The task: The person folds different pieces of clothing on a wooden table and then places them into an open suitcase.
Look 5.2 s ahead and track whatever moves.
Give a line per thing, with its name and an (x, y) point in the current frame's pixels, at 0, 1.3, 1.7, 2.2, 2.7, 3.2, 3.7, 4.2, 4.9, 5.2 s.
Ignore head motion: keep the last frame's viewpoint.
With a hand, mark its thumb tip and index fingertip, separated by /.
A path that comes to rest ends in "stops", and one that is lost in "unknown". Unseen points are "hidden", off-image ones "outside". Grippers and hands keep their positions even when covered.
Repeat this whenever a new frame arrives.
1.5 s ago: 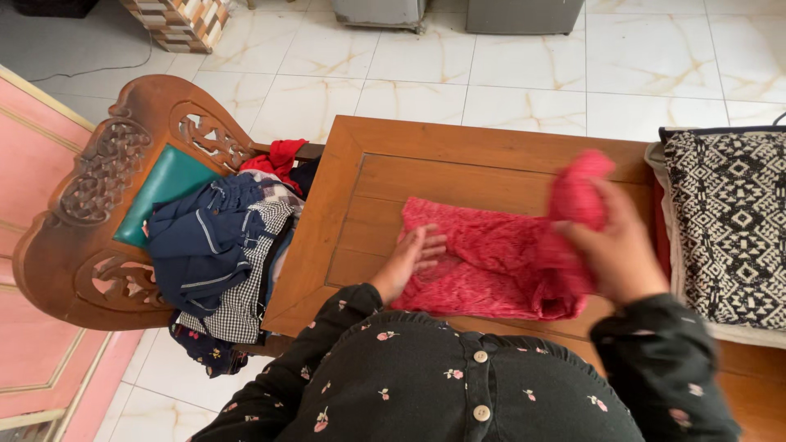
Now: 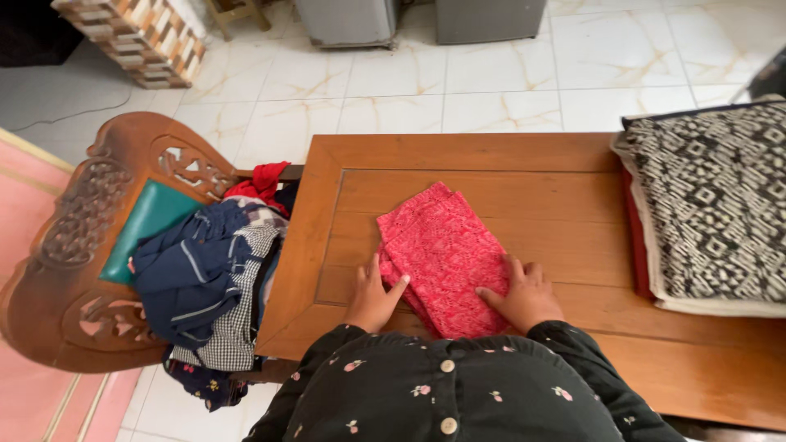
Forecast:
red lace-knit sweater: (445, 260) (698, 187) (701, 188) (680, 187) (561, 200) (344, 243) (310, 249) (300, 237) stops
black-and-white patterned garment: (718, 203) (718, 203) (718, 203) (689, 276) (567, 293) (339, 345) hidden hidden (321, 321) (321, 321)
cream top with navy trim: (712, 307) (712, 307) (712, 307) (686, 291) (574, 307) (348, 358) (366, 257) (326, 361) stops
dark red folded garment: (636, 233) hidden hidden hidden (647, 229) (414, 248) (390, 256) (383, 228) stops
black hard-shell suitcase: (771, 76) (771, 76) (771, 76) (771, 76) (771, 76) (771, 76) (771, 76) outside outside outside
left hand: (408, 276)/(375, 247) (695, 239)/(660, 186) (682, 225)/(647, 178) (671, 212)/(626, 205) (539, 233)/(537, 235) (311, 284)/(306, 269) (384, 274)/(360, 240) outside outside outside
right hand: (478, 291)/(507, 252) (739, 232)/(758, 200) (744, 234)/(760, 195) (691, 225)/(732, 188) (570, 245)/(598, 201) (336, 311)/(358, 250) (396, 312)/(404, 266) outside outside unknown

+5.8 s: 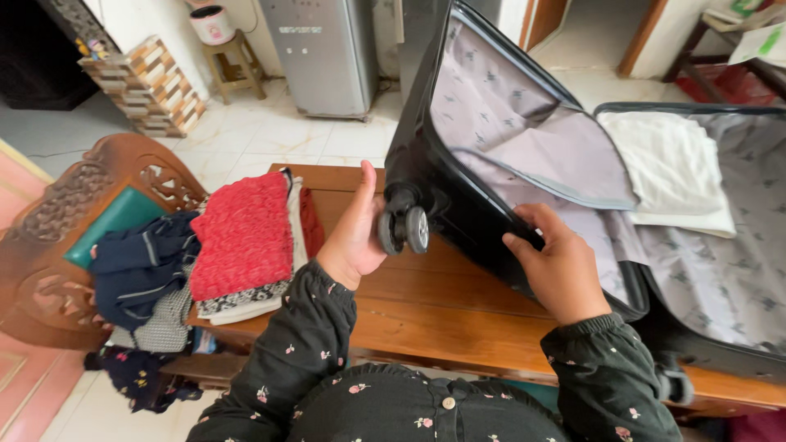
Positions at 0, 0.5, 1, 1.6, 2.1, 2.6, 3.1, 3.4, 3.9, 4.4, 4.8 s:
red lace-knit sweater: (243, 236) (243, 236) (243, 236) (274, 236) (264, 253) (276, 251) (290, 250) (299, 236) (462, 192) (700, 242) (721, 270)
black hard-shell suitcase: (589, 203) (596, 221) (558, 214) (622, 215) stops
left hand: (361, 164)/(425, 187) (380, 254)/(388, 269) (351, 267)/(363, 264) (228, 285)/(221, 282) (199, 273)/(234, 272) (196, 262)/(234, 258) (236, 240)/(233, 246) (258, 229)/(270, 221) (413, 183)/(428, 167) (670, 232)/(641, 191) (733, 265)/(708, 211)
right hand: (511, 238)/(525, 211) (429, 299)/(427, 286) (381, 275)/(399, 273) (284, 300)/(273, 255) (275, 281)/(266, 256) (270, 223)/(277, 223) (300, 228)/(318, 229) (312, 220)/(316, 225) (505, 189)/(493, 182) (758, 243)/(767, 212) (756, 269)/(751, 245)

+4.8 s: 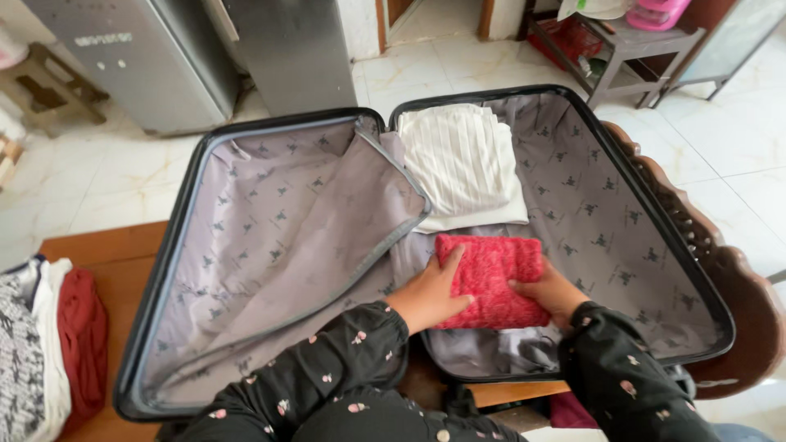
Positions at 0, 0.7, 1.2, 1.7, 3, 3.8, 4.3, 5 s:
red lace-knit sweater: (491, 282) (470, 298) stops
white ribbed garment: (457, 160) (461, 157) (477, 151) (492, 157) (533, 132) (565, 116) (571, 122) (571, 122)
smooth white folded garment: (476, 219) (476, 219) (476, 219) (476, 219) (476, 219) (476, 219) (476, 219) (455, 148)
left hand: (472, 295)/(454, 239) (440, 218)/(438, 193) (439, 219)/(444, 189) (449, 154)/(427, 151) (449, 165)/(455, 169) (437, 226)/(447, 191) (428, 226)/(433, 193) (424, 223)/(422, 190)
right hand: (512, 279)/(514, 252) (464, 210)/(448, 185) (502, 205)/(481, 192) (502, 150)/(507, 123) (517, 156)/(513, 148) (502, 189)/(504, 155) (487, 194)/(496, 168) (476, 166)/(487, 149)

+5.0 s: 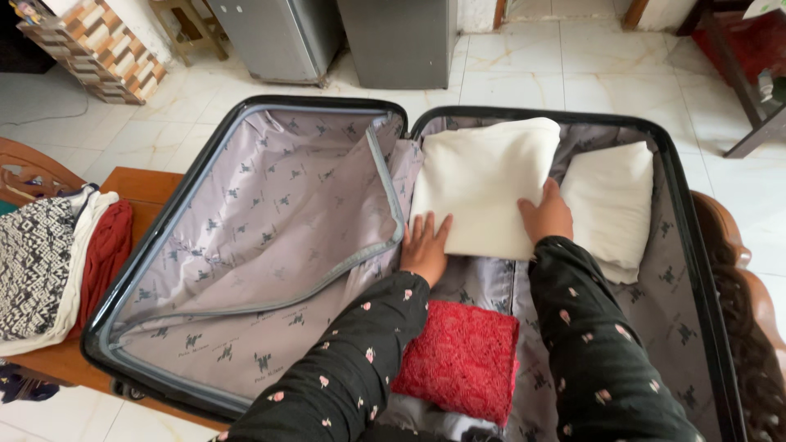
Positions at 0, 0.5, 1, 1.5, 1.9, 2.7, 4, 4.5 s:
red lace-knit sweater: (457, 360) (457, 360) (473, 364) (520, 327) (526, 275) (596, 180) (602, 187) (602, 187)
smooth white folded garment: (484, 188) (480, 205) (481, 198) stops
left hand: (439, 253)/(447, 216) (463, 284)/(457, 256) (464, 353)/(468, 345) (510, 302)/(514, 295) (507, 264)/(513, 256) (492, 267)/(485, 252) (473, 263)/(475, 224) (432, 251)/(445, 218)
right hand: (521, 205)/(543, 187) (499, 260)/(529, 245) (500, 343)/(494, 312) (584, 306)/(587, 335) (548, 271)/(549, 247) (587, 175)/(585, 155) (535, 236)/(564, 194) (535, 260)/(516, 229)

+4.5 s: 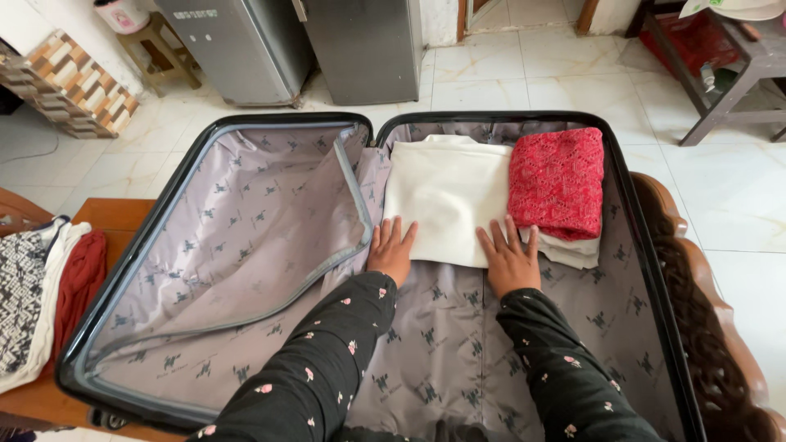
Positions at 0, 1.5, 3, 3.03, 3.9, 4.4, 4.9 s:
black-and-white patterned garment: (22, 301) (22, 301) (131, 277) (142, 269) (459, 304) (460, 319) (465, 299)
left hand: (406, 253)/(415, 220) (72, 335)/(73, 315) (62, 271)/(83, 258) (71, 263)/(92, 250) (433, 315)/(435, 263) (382, 364)/(415, 293) (432, 278)/(402, 247)
right hand: (500, 252)/(481, 225) (135, 315)/(126, 282) (121, 290)/(83, 281) (125, 288)/(90, 277) (492, 388)/(469, 347) (499, 323)/(500, 308) (434, 284)/(454, 256)

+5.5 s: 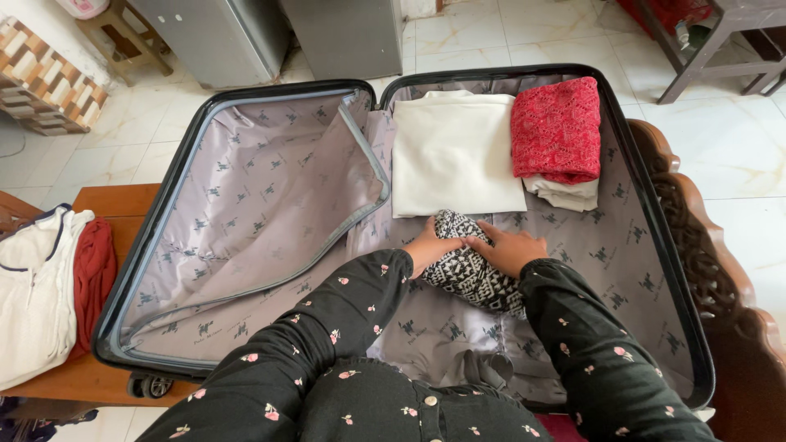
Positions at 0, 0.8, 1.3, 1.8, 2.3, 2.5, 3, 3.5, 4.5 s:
black-and-white patterned garment: (474, 264) (447, 256) (421, 127) (419, 127) (428, 116) (426, 120) (426, 124) (419, 118) hidden
left hand: (464, 239)/(432, 219) (432, 218)/(429, 170) (414, 211)/(405, 176) (412, 196)/(408, 163) (398, 146)/(399, 119) (390, 156)/(403, 127) (393, 159)/(404, 135) (389, 191)/(392, 167) (71, 340)/(72, 318)
right hand: (467, 240)/(483, 219) (445, 234)/(442, 225) (428, 111)/(436, 110) (413, 120)/(424, 92) (401, 117)/(406, 92) (401, 116)/(407, 95) (401, 121)/(407, 101) (394, 143)/(401, 118) (100, 297)/(94, 278)

